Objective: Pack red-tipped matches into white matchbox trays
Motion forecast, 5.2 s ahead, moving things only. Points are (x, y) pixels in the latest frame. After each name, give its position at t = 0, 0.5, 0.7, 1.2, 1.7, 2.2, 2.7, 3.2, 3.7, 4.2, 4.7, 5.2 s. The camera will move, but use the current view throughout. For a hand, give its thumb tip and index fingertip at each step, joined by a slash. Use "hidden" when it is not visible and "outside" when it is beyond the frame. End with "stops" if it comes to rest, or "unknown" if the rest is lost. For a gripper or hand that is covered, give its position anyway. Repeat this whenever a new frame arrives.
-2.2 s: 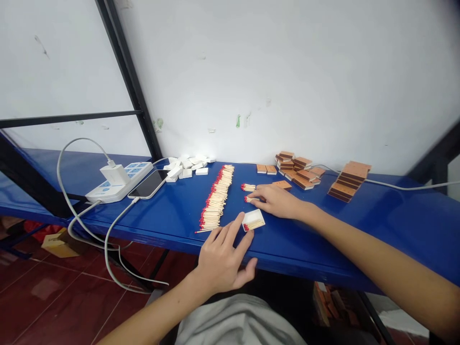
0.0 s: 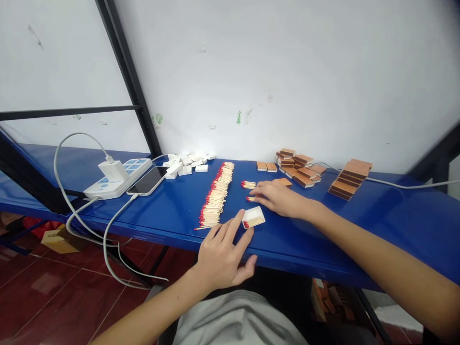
white matchbox tray: (254, 217) (254, 217) (254, 217) (254, 217) (254, 217) (254, 217) (254, 221) (249, 222) (251, 222) (255, 228) (262, 239) (261, 240)
small bunch of red-tipped matches: (254, 198) (255, 199) (255, 199) (255, 198) (254, 199) (256, 198) (256, 198) (254, 219) (251, 221) (254, 228) (260, 239) (260, 240)
left hand: (252, 254)/(254, 228) (253, 255)/(253, 227) (253, 255)/(253, 229) (252, 254)/(254, 228) (253, 255)/(253, 229) (253, 255)/(254, 228) (252, 255)/(252, 234) (252, 254)/(254, 232) (252, 255)/(254, 234) (251, 260)/(255, 242) (250, 270)/(257, 255) (250, 270)/(257, 257)
right hand: (251, 198)/(250, 201) (253, 199)/(252, 202) (253, 199)/(252, 202) (253, 198)/(254, 201) (257, 198)/(256, 198) (258, 200)/(258, 200) (258, 197)/(265, 199) (252, 225)/(253, 227) (251, 220)/(248, 222) (269, 212)/(268, 211) (252, 213)/(260, 213) (257, 229)/(262, 226)

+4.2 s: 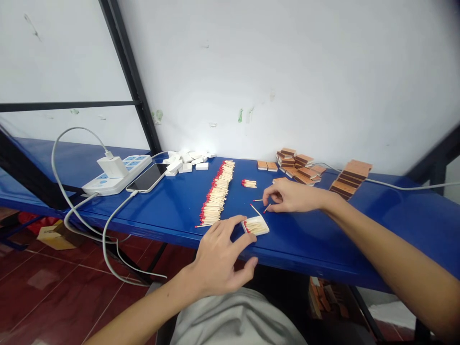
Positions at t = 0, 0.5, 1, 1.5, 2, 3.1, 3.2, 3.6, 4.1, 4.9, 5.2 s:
white matchbox tray: (256, 226) (263, 237) (263, 238) (261, 235) (262, 234) (258, 223) stops
small bunch of red-tipped matches: (255, 226) (261, 237) (261, 238) (260, 235) (261, 234) (257, 223) stops
left hand: (251, 258)/(255, 240) (251, 268)/(258, 253) (251, 268)/(258, 254) (249, 265)/(257, 250) (251, 265)/(258, 251) (249, 254)/(258, 236) stops
right hand: (270, 210)/(269, 210) (253, 211)/(261, 212) (258, 227)/(263, 224) (259, 205)/(266, 204) (259, 204)/(261, 198) (260, 209)/(269, 211) (261, 219)/(266, 219) (257, 224)/(257, 225) (255, 227)/(257, 222) (258, 222)/(255, 220) (254, 220)/(255, 220)

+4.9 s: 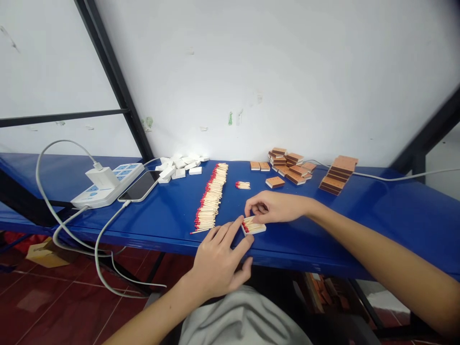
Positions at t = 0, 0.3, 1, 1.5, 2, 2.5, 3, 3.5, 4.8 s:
right hand: (252, 224)/(250, 222) (248, 222)/(250, 222) (250, 193)/(242, 185) (248, 194)/(240, 186) (248, 192)/(242, 190) (248, 194)/(247, 195) (247, 189)/(246, 192) (246, 194)/(241, 187) (248, 196)/(239, 191)

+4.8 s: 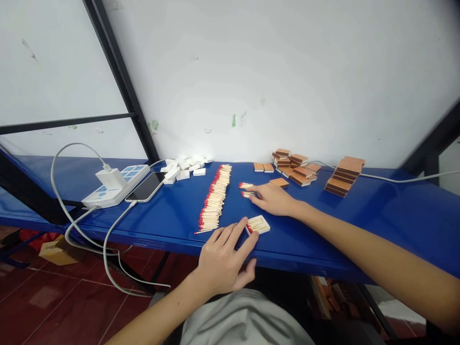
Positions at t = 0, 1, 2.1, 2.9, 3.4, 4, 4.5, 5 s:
right hand: (251, 197)/(243, 192) (252, 198)/(242, 193) (250, 197)/(249, 200) (251, 198)/(243, 199) (251, 198)/(243, 197) (251, 198)/(243, 196) (252, 199)/(243, 198) (252, 198)/(243, 194)

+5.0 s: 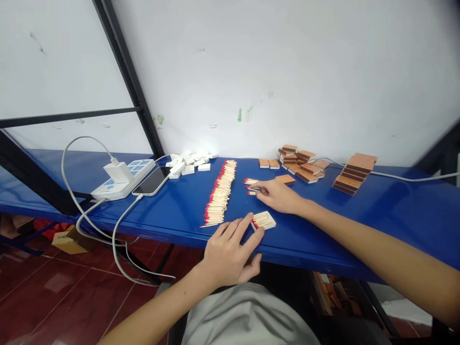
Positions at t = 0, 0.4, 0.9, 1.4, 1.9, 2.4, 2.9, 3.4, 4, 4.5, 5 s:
right hand: (258, 194)/(248, 190) (258, 194)/(248, 190) (256, 195)/(249, 192) (254, 193)/(249, 183) (252, 192)/(249, 184) (255, 191)/(252, 188) (254, 186)/(251, 189) (254, 187)/(252, 190) (258, 183)/(250, 185) (256, 184)/(252, 188) (252, 194)/(248, 192)

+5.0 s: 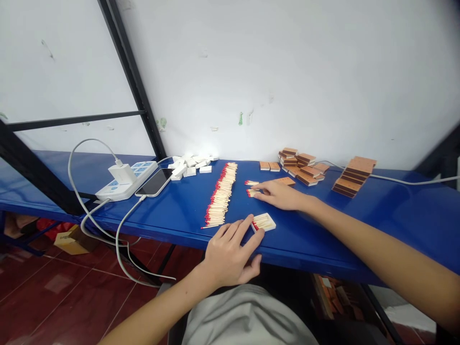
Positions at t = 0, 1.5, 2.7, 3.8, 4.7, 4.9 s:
small bunch of red-tipped matches: (254, 194) (256, 196) (257, 197) (261, 202) (265, 205) (265, 205)
right hand: (252, 196)/(249, 194) (255, 196)/(253, 199) (257, 197)/(255, 200) (265, 207)/(259, 206) (271, 210)/(266, 210) (271, 210)/(266, 210)

